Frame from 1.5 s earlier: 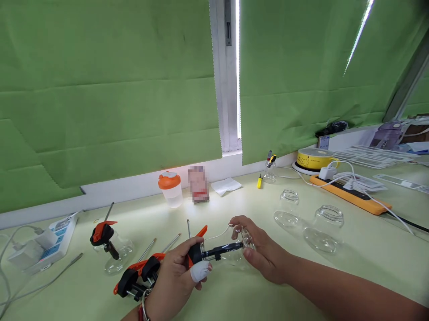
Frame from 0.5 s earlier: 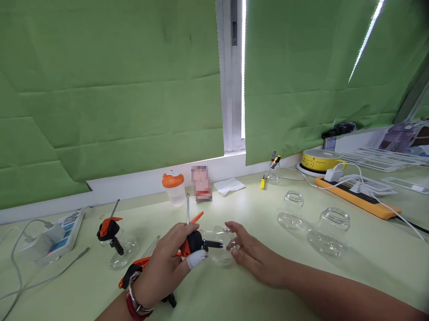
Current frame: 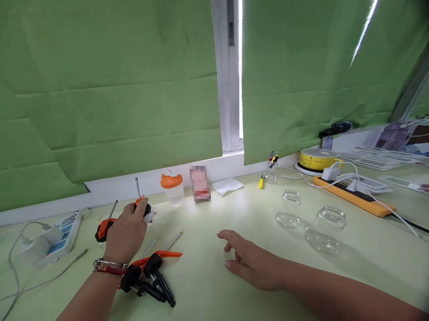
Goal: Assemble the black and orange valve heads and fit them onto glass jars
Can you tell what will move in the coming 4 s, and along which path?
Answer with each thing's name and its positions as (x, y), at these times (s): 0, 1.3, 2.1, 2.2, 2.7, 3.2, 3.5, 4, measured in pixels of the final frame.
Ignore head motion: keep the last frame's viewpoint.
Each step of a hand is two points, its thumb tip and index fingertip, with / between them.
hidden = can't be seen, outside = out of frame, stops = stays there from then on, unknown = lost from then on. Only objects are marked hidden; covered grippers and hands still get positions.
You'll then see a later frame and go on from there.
black and orange valve head: (153, 265) (167, 259) (191, 264) (196, 262) (190, 253) (185, 235) (184, 232) (192, 239)
clear glass jar: (289, 210) (288, 217) (241, 230) (240, 231) (240, 224) (242, 216) (240, 221) (231, 237)
left hand: (141, 216)/(145, 199) (163, 263)/(166, 258) (188, 289)/(200, 265) (196, 284)/(205, 259) (197, 269)/(199, 248) (193, 244)/(192, 228) (193, 241)/(191, 224) (201, 250)/(199, 230)
right hand: (229, 265)/(219, 238) (275, 202)/(279, 198) (242, 242)/(243, 197) (246, 261)/(231, 219) (244, 246)/(237, 217) (252, 230)/(243, 203) (251, 233)/(239, 209) (242, 258)/(228, 223)

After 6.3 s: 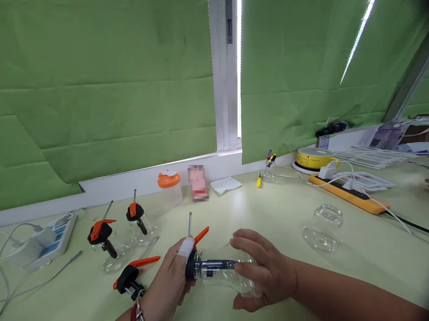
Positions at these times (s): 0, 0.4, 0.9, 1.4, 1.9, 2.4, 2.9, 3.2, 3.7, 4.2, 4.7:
clear glass jar: (231, 269) (228, 255) (233, 262) (227, 258) (232, 273) (231, 259) (232, 259) (229, 273) (230, 264) (227, 255) (226, 255)
left hand: (192, 235)/(196, 258) (194, 237)/(195, 261) (201, 244)/(198, 263) (194, 232)/(196, 257) (197, 237)/(200, 259) (199, 241)/(202, 255) (195, 235)/(200, 253) (196, 234)/(199, 255) (192, 237)/(197, 260) (194, 241)/(196, 259) (190, 232)/(195, 252)
right hand: (240, 311)/(234, 276) (237, 273)/(229, 232) (233, 228)/(227, 242) (240, 296)/(235, 217) (248, 319)/(232, 259) (241, 248)/(229, 237) (242, 237)/(229, 213) (243, 310)/(227, 287) (241, 305)/(227, 243) (235, 252)/(225, 231) (235, 248)/(226, 220)

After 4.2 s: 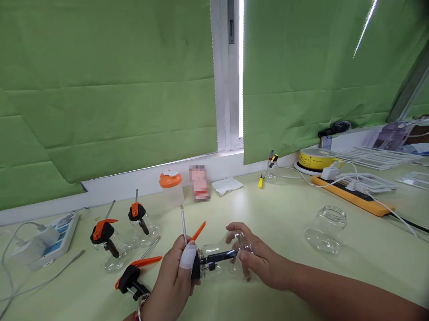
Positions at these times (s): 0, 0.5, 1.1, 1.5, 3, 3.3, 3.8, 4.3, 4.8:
black and orange valve head: (196, 264) (192, 258) (192, 262) (194, 260) (192, 260) (192, 258) (192, 258) (194, 254) (191, 237)
clear glass jar: (229, 256) (228, 256) (230, 266) (229, 256) (229, 264) (228, 256) (227, 257) (227, 258) (203, 238)
left hand: (196, 242)/(198, 259) (192, 233)/(197, 252) (196, 235)/(198, 259) (194, 237)/(197, 252) (197, 234)/(198, 258) (194, 233)/(196, 257) (190, 234)/(195, 254) (207, 258)/(199, 255) (198, 246)/(197, 231)
right hand: (237, 253)/(227, 231) (237, 249)/(228, 220) (240, 299)/(234, 265) (238, 270)/(230, 228) (239, 305)/(230, 245) (237, 277)/(228, 231) (237, 263)/(227, 232) (233, 248)/(221, 236) (224, 261)/(219, 236)

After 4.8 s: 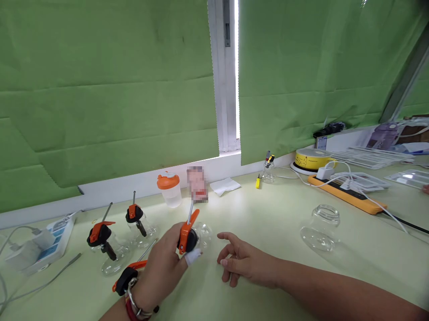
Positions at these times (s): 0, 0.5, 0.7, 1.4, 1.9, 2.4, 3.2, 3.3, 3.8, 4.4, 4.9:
black and orange valve head: (188, 239) (161, 212) stops
clear glass jar: (200, 239) (169, 232) (169, 227) stops
black and orange valve head: (125, 280) (125, 280) (125, 280) (125, 280) (145, 305) (164, 279) (188, 247) (187, 245) (185, 242) (190, 246) (193, 252)
clear glass jar: (322, 228) (322, 228) (322, 228) (291, 237) (244, 234) (242, 229) (244, 215) (245, 212) (246, 208) (229, 242) (227, 245)
left hand: (196, 248)/(194, 233) (161, 224)/(155, 206) (160, 225)/(154, 210) (156, 263)/(156, 260) (163, 286)/(171, 259) unknown
right hand: (222, 262)/(217, 237) (250, 235)/(239, 221) (277, 199)/(276, 187) (272, 211)/(276, 207) (239, 239)/(232, 203) (238, 237)/(238, 202) (249, 232)/(243, 203) (249, 230)/(244, 201) (254, 207)/(250, 196) (240, 239)/(233, 226) (240, 250)/(232, 229)

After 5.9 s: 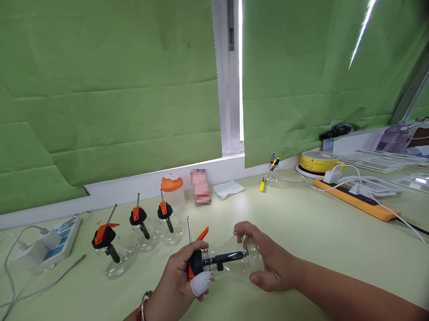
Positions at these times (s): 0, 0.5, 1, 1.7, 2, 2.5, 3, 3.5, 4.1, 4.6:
black and orange valve head: (196, 263) (202, 269) (195, 255) (203, 272) (207, 274) (192, 252) (200, 263) (193, 255) (198, 260) (193, 255)
clear glass jar: (237, 259) (240, 263) (235, 263) (249, 280) (246, 262) (227, 249) (235, 260) (229, 256) (233, 257) (229, 258)
left hand: (215, 275)/(210, 247) (217, 283)/(215, 252) (206, 251)/(207, 248) (224, 292)/(219, 257) (225, 291)/(218, 253) (207, 254)/(204, 242) (217, 277)/(211, 249) (203, 248)/(206, 245) (216, 273)/(210, 247) (205, 253)/(209, 248)
right hand: (252, 282)/(236, 233) (240, 228)/(232, 251) (255, 310)/(242, 231) (265, 258)/(239, 243) (241, 224)/(232, 246) (242, 277)/(235, 242) (236, 231)/(228, 245) (240, 281)/(232, 261) (236, 234)/(227, 236) (243, 289)/(232, 258)

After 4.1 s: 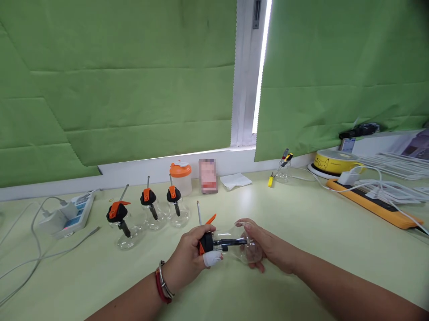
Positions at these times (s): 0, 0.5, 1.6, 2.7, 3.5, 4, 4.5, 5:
black and orange valve head: (173, 194) (173, 194) (173, 194) (173, 194) (175, 195) (200, 206) (207, 226) (206, 260)
clear glass jar: (178, 211) (178, 211) (178, 211) (178, 211) (179, 214) (203, 227) (210, 250) (210, 291)
black and orange valve head: (206, 243) (202, 238) (202, 237) (208, 238) (253, 196) (258, 193) (271, 185) (270, 185)
clear glass jar: (240, 243) (238, 244) (238, 243) (234, 244) (250, 216) (254, 214) (266, 204) (265, 204)
left hand: (224, 256)/(218, 232) (215, 236)/(217, 233) (212, 231)/(216, 233) (216, 248)/(205, 213) (187, 213)/(169, 194) (206, 235)/(202, 205) (214, 264)/(220, 231) (204, 319)/(232, 257)
right hand: (245, 223)/(234, 224) (249, 274)/(244, 244) (244, 268)/(241, 242) (241, 268)/(229, 228) (246, 230)/(254, 211) (250, 224)/(258, 206) (257, 210)/(277, 186) (249, 233)/(249, 252)

